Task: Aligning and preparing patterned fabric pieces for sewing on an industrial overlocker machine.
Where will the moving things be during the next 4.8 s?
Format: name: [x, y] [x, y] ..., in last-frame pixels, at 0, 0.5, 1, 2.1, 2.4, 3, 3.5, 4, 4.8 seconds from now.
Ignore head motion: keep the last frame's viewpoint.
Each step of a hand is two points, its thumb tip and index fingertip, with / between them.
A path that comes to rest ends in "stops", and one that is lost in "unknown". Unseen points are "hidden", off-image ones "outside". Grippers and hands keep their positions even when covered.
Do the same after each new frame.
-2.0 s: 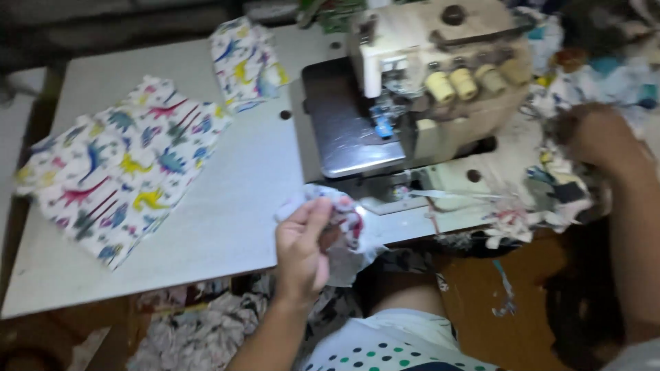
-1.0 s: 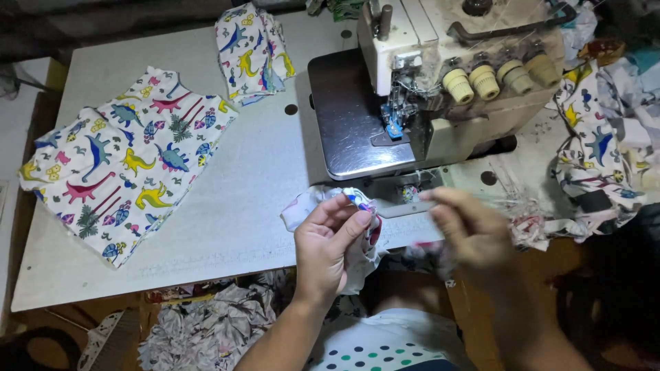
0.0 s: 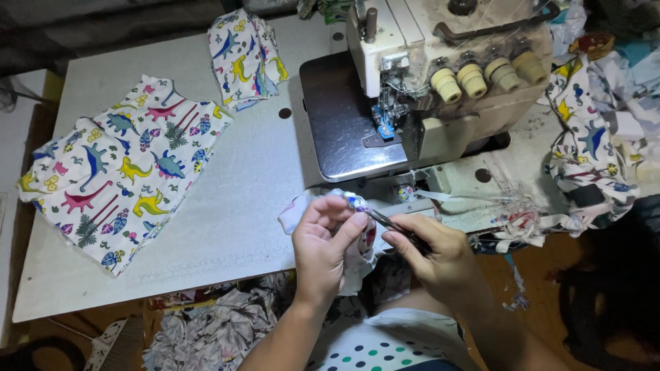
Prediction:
dinosaur-print fabric piece: [345, 229] [345, 229] [336, 227] [373, 257] [368, 262] [369, 260] [367, 258] [372, 257] [358, 266]
metal scissors: [402, 232] [402, 233] hidden [435, 262] [426, 255] [411, 242] [413, 244] hidden hidden
left hand: [363, 218]/[345, 207] [363, 221]/[333, 205] [388, 239]/[357, 220] [374, 246]/[376, 240] [381, 249]/[380, 235] [375, 241]/[376, 233] [376, 241]/[376, 234] [382, 252]/[383, 245] [366, 261]/[368, 255]
right hand: [386, 239]/[386, 224] [392, 242]/[391, 227] [425, 225]/[416, 217] [416, 245]/[404, 241] [399, 234]/[401, 228] [407, 254]/[398, 237] [405, 254]/[395, 237] [404, 248]/[396, 226] [390, 258]/[377, 230]

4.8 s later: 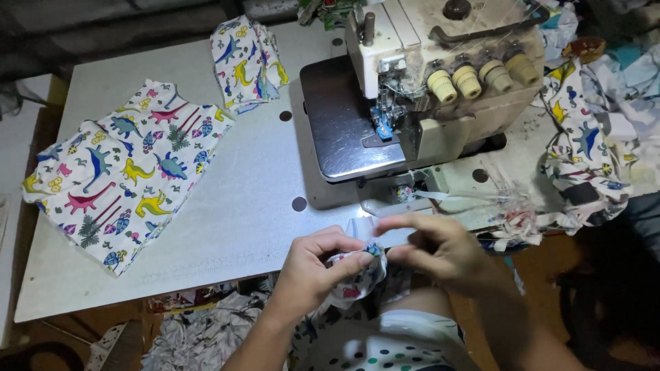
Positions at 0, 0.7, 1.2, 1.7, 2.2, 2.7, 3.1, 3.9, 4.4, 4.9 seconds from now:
dinosaur-print fabric piece: [361, 263] [365, 256] [372, 255] [374, 261] [370, 260] [363, 266] [364, 250] [367, 250] [371, 251] [380, 268]
metal scissors: hidden [420, 234] [439, 225] [431, 237] [419, 246] [428, 240] [425, 224] [427, 219] [420, 238] hidden
left hand: [369, 257]/[371, 252] [358, 243]/[362, 246] [365, 242]/[368, 245] [373, 242]/[373, 251] [369, 243]/[370, 252] [352, 229]/[356, 241] [343, 216]/[347, 231] [348, 215]/[353, 232] [363, 229]/[366, 243] [366, 238]/[372, 246]
right hand: [393, 255]/[379, 227] [390, 245]/[386, 238] [413, 227]/[407, 233] [397, 246]/[393, 250] [389, 268]/[394, 266] [397, 260]/[386, 251] [394, 239]/[395, 229] [397, 223]/[392, 222] [388, 230]/[381, 230] [390, 219]/[386, 199]

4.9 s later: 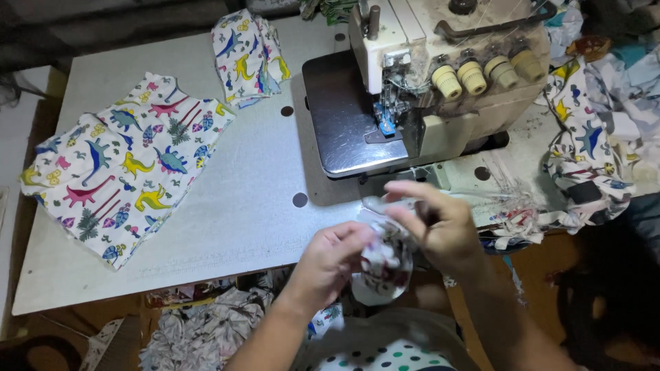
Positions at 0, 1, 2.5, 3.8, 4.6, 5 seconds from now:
dinosaur-print fabric piece: [382, 263] [316, 218] [302, 206] [306, 201] stops
metal scissors: hidden hidden [375, 222] [375, 228] [376, 230] [375, 243]
printed fabric scrap: hidden [403, 273] [478, 197] stops
left hand: [367, 233]/[374, 241] [319, 201]/[322, 201] [338, 223]/[338, 218] [341, 220]/[342, 214] [344, 222]/[345, 218] [344, 219]/[349, 214]
right hand: [392, 214]/[388, 194] [419, 288]/[424, 291] [363, 233]/[359, 212] [370, 233]/[359, 228] [363, 235]/[361, 226] [366, 228]/[355, 225]

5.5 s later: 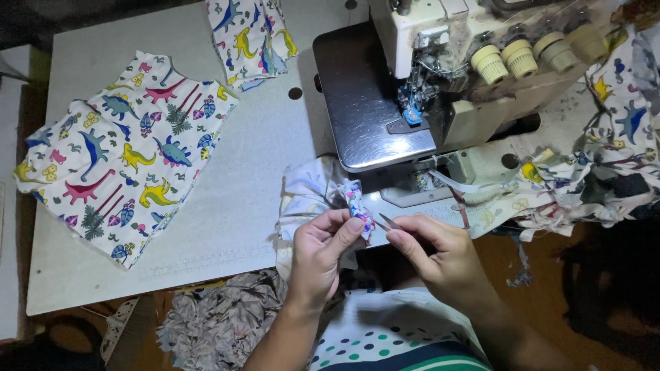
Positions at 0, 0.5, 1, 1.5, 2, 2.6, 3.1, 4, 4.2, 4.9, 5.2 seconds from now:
metal scissors: [402, 231] [403, 233] [399, 232] [409, 230] [409, 231] [411, 232] [406, 235] [414, 242] [412, 239] [416, 240] [413, 236]
left hand: [360, 223]/[363, 218] [367, 225]/[368, 222] [371, 226]/[375, 229] [370, 223]/[371, 225] [373, 224]/[374, 225] [383, 236]/[383, 228] [381, 232]/[380, 228] [382, 252]/[374, 243] [379, 240]/[379, 240] [381, 243]/[383, 237] [382, 240]/[383, 232]
right hand: [391, 239]/[388, 229] [390, 241]/[388, 228] [389, 237]/[385, 229] [393, 238]/[390, 228] [394, 239]/[393, 229] [394, 240]/[392, 230] [395, 241]/[391, 221] [400, 249]/[395, 230] stops

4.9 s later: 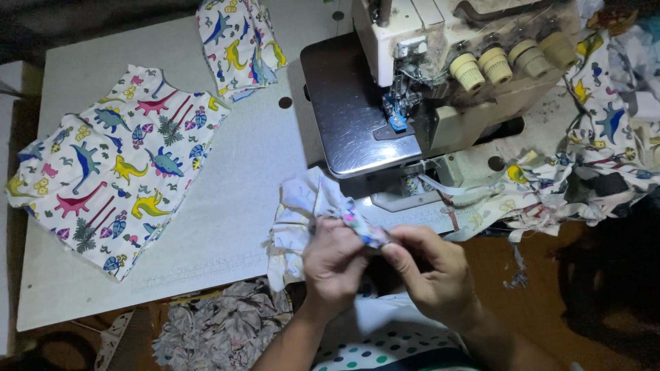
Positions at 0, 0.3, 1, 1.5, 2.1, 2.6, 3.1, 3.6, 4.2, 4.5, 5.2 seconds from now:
dinosaur-print fabric piece: [315, 211] [314, 213] [317, 213] [319, 215] [320, 219] [320, 218] [320, 222] [337, 238] [337, 238] [333, 237] [325, 261]
metal scissors: [402, 243] [400, 239] [403, 234] [405, 243] [407, 242] [408, 245] [422, 237] [507, 189] [612, 130] stops
left hand: [369, 247]/[372, 241] [370, 244]/[371, 236] [378, 239]/[376, 236] [381, 239]/[376, 238] [378, 238]/[381, 239] [385, 244]/[382, 243] [388, 240]/[388, 242] [328, 346]/[332, 298] [389, 301]/[388, 288] [361, 270]/[360, 264] [310, 233]/[313, 245]
right hand: [388, 252]/[387, 239] [390, 248]/[385, 228] [394, 244]/[394, 225] [392, 245]/[394, 228] [399, 246]/[394, 234] [399, 250]/[403, 234] [411, 241]/[410, 228] [635, 161]/[623, 126] [494, 217]/[476, 209] [407, 240]/[384, 234] [355, 235]/[350, 231]

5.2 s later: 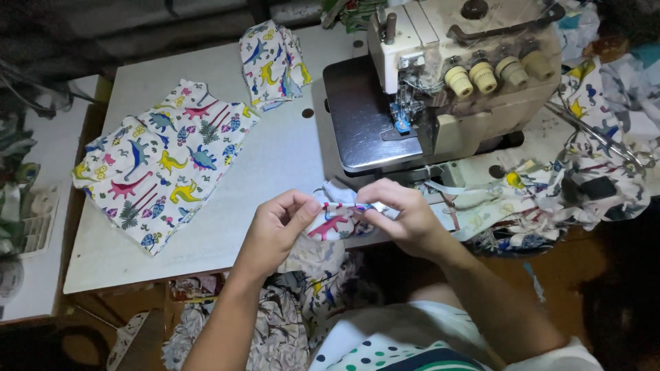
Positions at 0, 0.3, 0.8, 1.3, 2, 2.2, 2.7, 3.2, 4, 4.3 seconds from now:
dinosaur-print fabric piece: [332, 222] [332, 224] [340, 228] [341, 218] [342, 221] [345, 220] [354, 216] [362, 218] [360, 213] [360, 212]
left hand: [322, 203]/[324, 216] [320, 202]/[322, 220] [335, 206]/[337, 220] [366, 229]/[365, 225] [352, 205]/[361, 219] [354, 203]/[359, 224] [356, 218]/[358, 213] [361, 210]/[365, 214] [350, 185]/[358, 214] [356, 185]/[354, 221]
right hand: [361, 212]/[356, 209] [372, 213]/[360, 216] [373, 218]/[364, 219] [377, 205]/[371, 217] [366, 222]/[366, 210] [368, 220]/[364, 203] [385, 202]/[381, 212] [393, 198]/[394, 224] [382, 219]/[394, 208] [387, 202]/[390, 203]

